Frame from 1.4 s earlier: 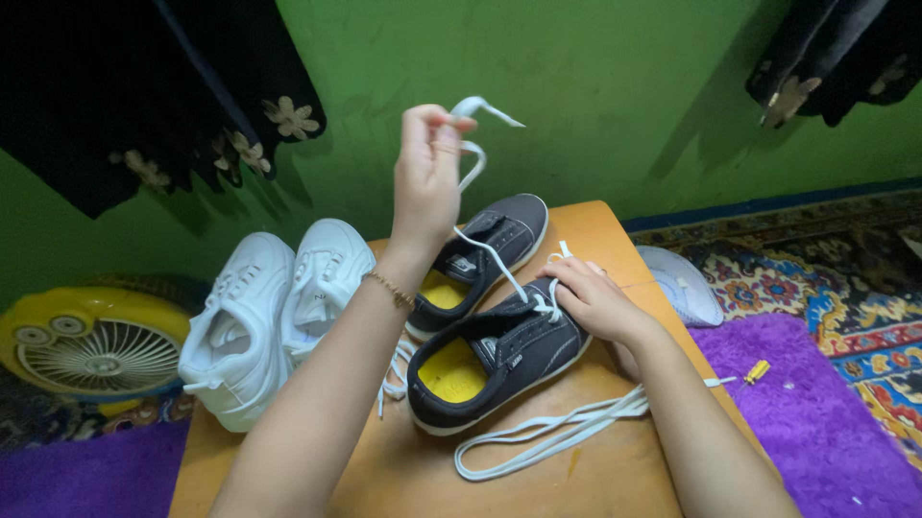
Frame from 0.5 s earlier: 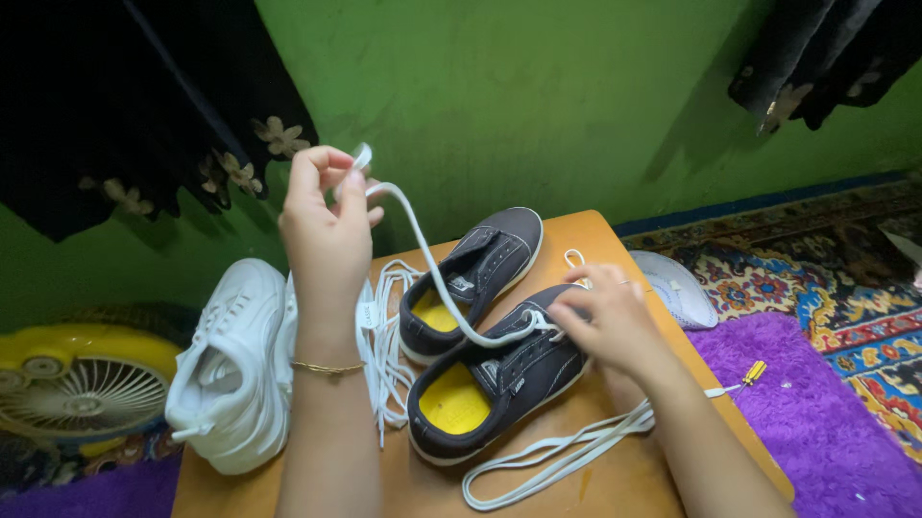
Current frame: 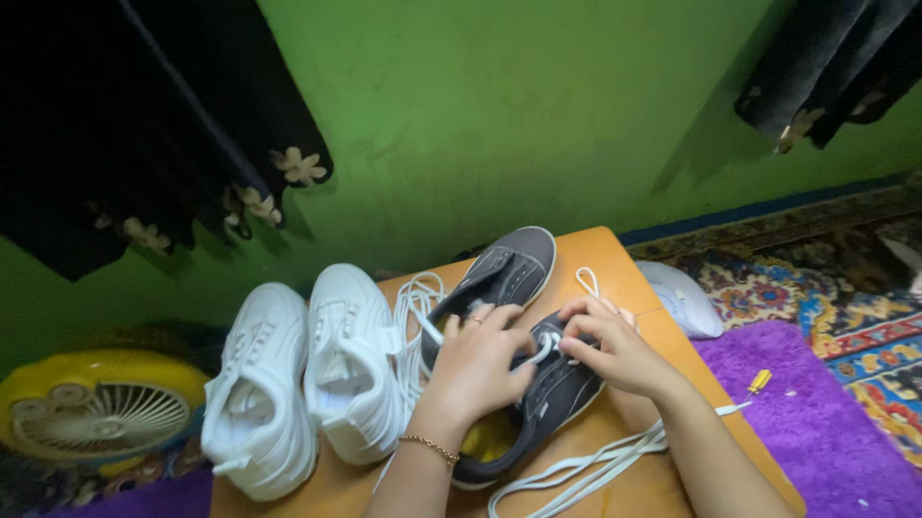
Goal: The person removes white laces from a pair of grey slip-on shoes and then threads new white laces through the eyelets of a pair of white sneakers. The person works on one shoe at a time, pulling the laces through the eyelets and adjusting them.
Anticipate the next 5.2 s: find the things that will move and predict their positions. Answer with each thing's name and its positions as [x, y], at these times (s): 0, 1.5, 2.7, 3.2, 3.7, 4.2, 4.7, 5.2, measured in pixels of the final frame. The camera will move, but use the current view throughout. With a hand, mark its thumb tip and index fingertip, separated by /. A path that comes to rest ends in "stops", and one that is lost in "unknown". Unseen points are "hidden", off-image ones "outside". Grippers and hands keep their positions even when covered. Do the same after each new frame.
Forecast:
white shoelace: [547, 342] [558, 350] [567, 353] [575, 352] [621, 329] [585, 335] [626, 331] [584, 346]
right hand: [565, 350]/[572, 351] [575, 365]/[583, 362] [576, 365]/[586, 356] [598, 355]/[603, 359] [676, 293]/[674, 286] [572, 358]/[580, 356] [740, 295]/[726, 291] [586, 359]/[588, 346]

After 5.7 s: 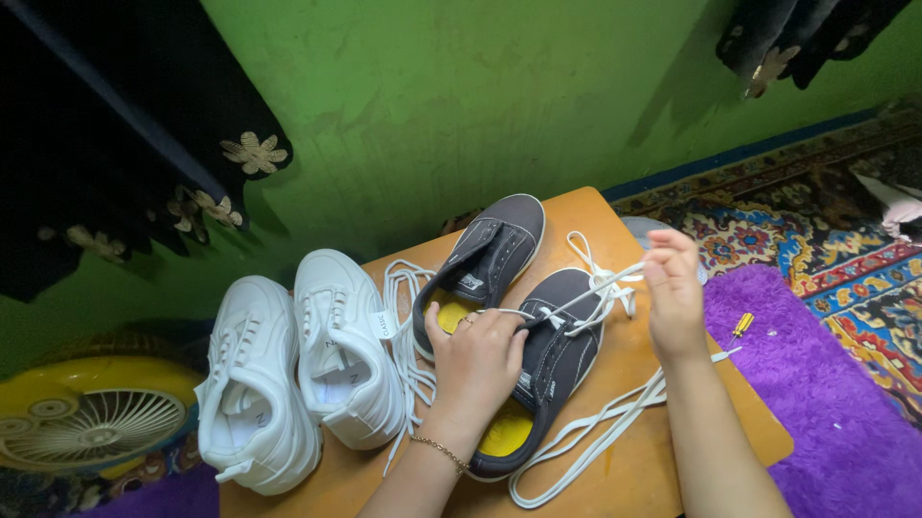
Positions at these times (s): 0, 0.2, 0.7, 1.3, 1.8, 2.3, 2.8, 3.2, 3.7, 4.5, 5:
grey canvas shoe with yellow insole: [537, 376] [537, 376] [538, 377] [529, 383] [527, 380] [532, 378] [534, 382] [518, 380] stops
white shoelace: [602, 294] [607, 292] [615, 289] [606, 294] [604, 291] [609, 289] [607, 291] [587, 304] [586, 303] [532, 314] [576, 307]
left hand: [520, 333]/[520, 327] [521, 333]/[519, 328] [519, 332]/[521, 315] [546, 327]/[550, 331] [549, 321]/[547, 318] [540, 296]/[550, 291] [557, 329]/[552, 327] [509, 262]/[513, 253] [535, 330]/[531, 324] [430, 234]/[430, 221] [538, 329]/[532, 327]
right hand: [646, 264]/[639, 267] [693, 258]/[681, 256] [718, 256]/[707, 255] [562, 366]/[558, 339] [548, 380]/[548, 344] [573, 374]/[565, 360] [576, 372]/[568, 368] [567, 371]/[563, 375] [564, 370]/[558, 369] stops

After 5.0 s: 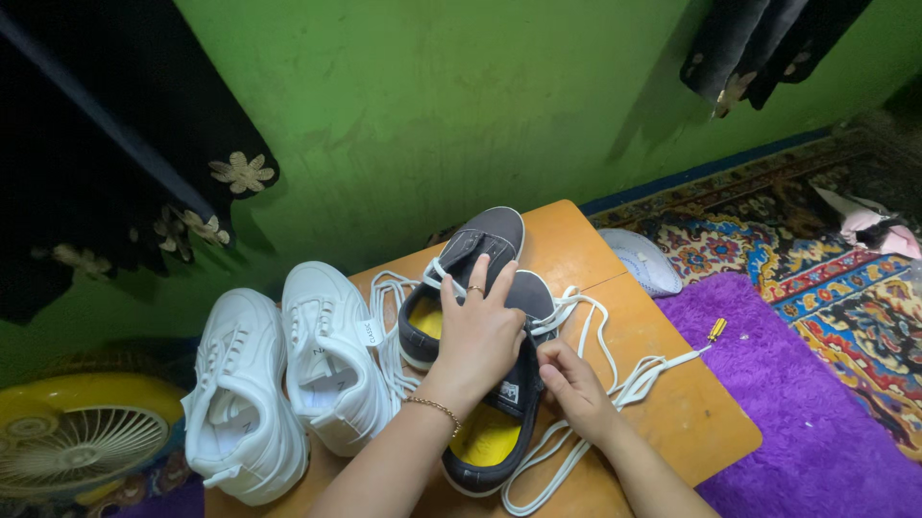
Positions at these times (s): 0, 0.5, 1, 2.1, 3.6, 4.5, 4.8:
grey canvas shoe with yellow insole: [506, 386] [502, 386] [505, 383] [510, 385] [509, 376] stops
white shoelace: [555, 312] [511, 316] [500, 312] [495, 304] [507, 313] [560, 314] [540, 324]
left hand: [519, 334]/[513, 332] [444, 253]/[442, 256] [461, 280]/[461, 252] [424, 232]/[429, 234] [533, 414]/[522, 377] [535, 411]/[520, 373] [532, 411]/[515, 379]
right hand: [546, 369]/[541, 370] [544, 374]/[543, 374] [547, 370]/[546, 371] [554, 372]/[555, 378] [534, 309]/[531, 311] [609, 259]/[611, 250] [550, 317]/[542, 306]

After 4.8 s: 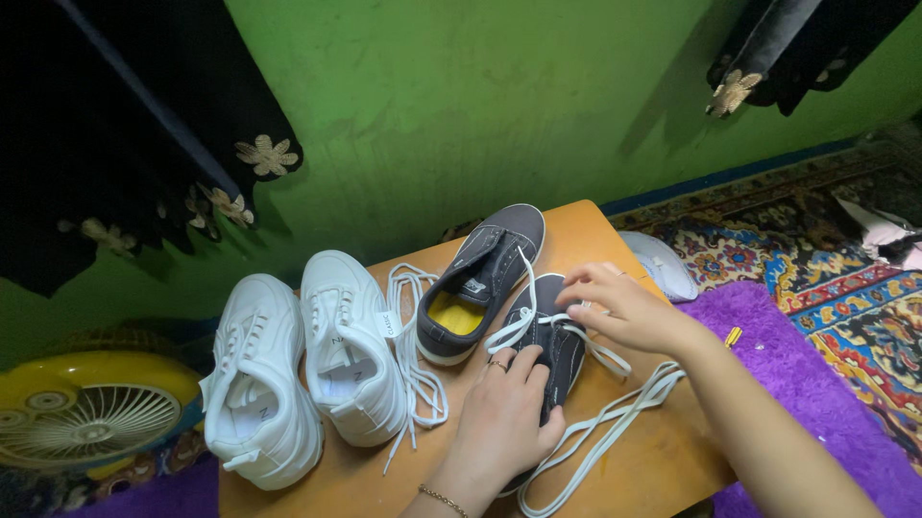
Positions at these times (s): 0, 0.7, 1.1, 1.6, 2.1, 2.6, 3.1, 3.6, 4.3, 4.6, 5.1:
white shoelace: [565, 325] [569, 323] [581, 310] [634, 244] [573, 286] [573, 280] [582, 285] [595, 267] stops
right hand: [576, 318]/[567, 307] [566, 316]/[572, 315] [572, 280]/[567, 274] [724, 141]/[736, 138] [596, 282]/[590, 262] [560, 317]/[561, 314] [594, 266]/[587, 273] [626, 212]/[617, 215] [563, 327]/[542, 315] [560, 318]/[549, 309] [547, 302]/[547, 297]

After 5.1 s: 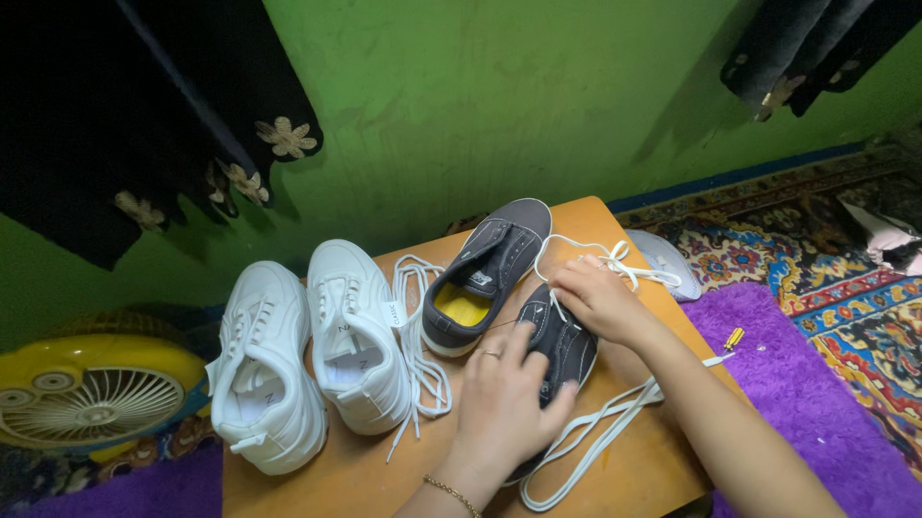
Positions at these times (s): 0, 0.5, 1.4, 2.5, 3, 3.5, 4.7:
grey canvas shoe with yellow insole: [545, 371] [547, 375] [549, 376] [610, 290] [611, 270] [597, 270] [597, 270]
grey canvas shoe with yellow insole: [486, 276] [486, 276] [486, 276] [486, 276] [486, 276] [487, 266] [492, 295]
white shoelace: [605, 259] [607, 263] [603, 266] [764, 239] [708, 239] [637, 260] [573, 348]
left hand: [570, 388]/[539, 365] [516, 371]/[518, 335] [540, 374]/[534, 347] [586, 273]/[609, 256] [605, 249]/[606, 225] [451, 253]/[454, 246] [549, 425]/[520, 334]
right hand: [555, 296]/[555, 291] [568, 316]/[576, 315] [594, 270]/[590, 274] [762, 249]/[774, 243] [713, 247]/[719, 239] [624, 277]/[633, 251] [623, 355]/[587, 333]

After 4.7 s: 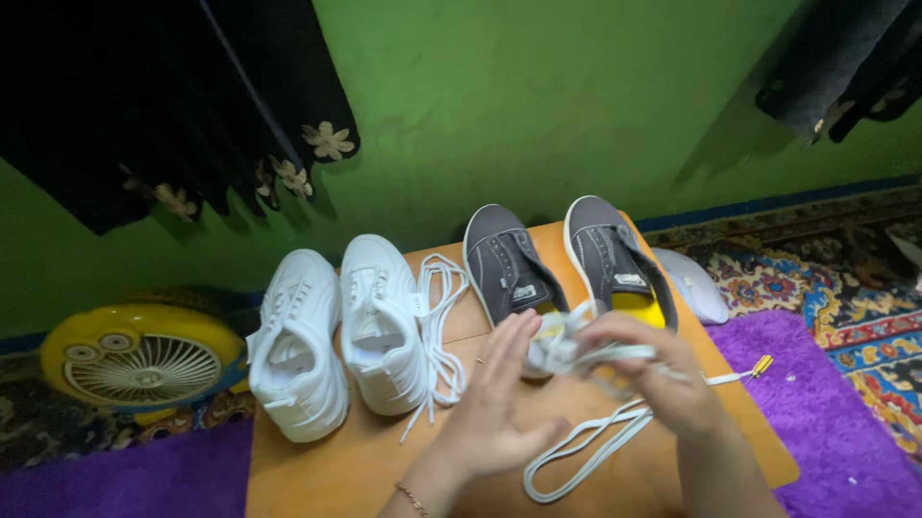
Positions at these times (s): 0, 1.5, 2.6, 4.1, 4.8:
white shoelace: [583, 348] [479, 400] [535, 405] [598, 426] [606, 421]
left hand: [555, 418]/[531, 329] [320, 382]/[327, 364] [503, 455]/[483, 353] [574, 486]/[574, 430] [372, 405]/[372, 389]
right hand: [631, 357]/[599, 335] [677, 378]/[669, 352] [587, 406]/[566, 399] [692, 421]/[674, 399] [482, 453]/[467, 437]

